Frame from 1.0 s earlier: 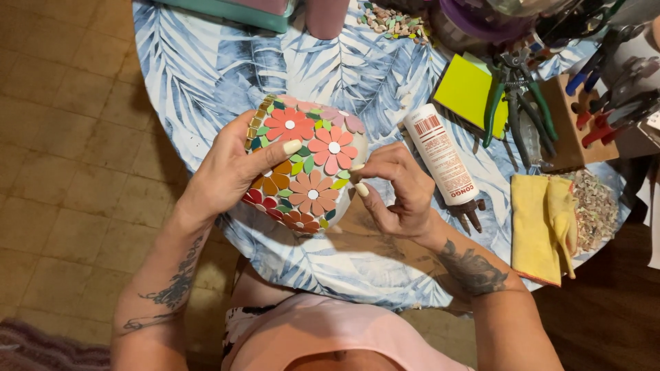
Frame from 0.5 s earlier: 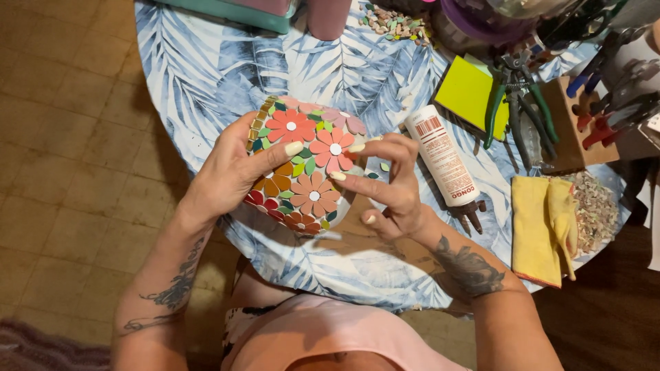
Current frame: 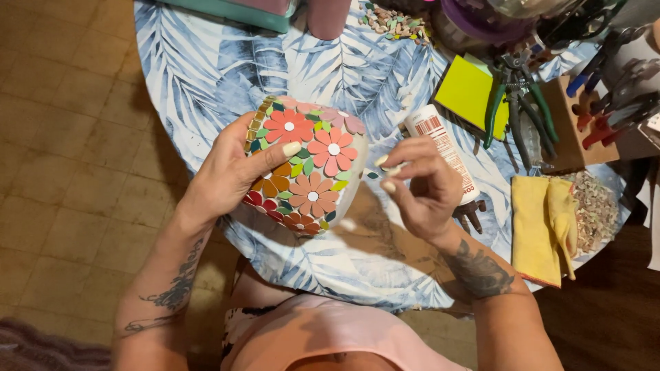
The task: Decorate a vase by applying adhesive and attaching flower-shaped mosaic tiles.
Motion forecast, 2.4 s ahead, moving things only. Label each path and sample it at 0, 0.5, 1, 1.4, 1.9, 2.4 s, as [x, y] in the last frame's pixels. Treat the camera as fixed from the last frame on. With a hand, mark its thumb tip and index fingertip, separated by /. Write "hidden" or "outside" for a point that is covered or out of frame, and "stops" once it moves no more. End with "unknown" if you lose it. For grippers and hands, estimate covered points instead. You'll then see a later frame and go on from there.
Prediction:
right hand: [381, 184]/[390, 176] [365, 181]/[358, 173] [375, 204]/[364, 163] [369, 206]/[358, 171] [342, 226]/[349, 180] [341, 223]/[348, 180]

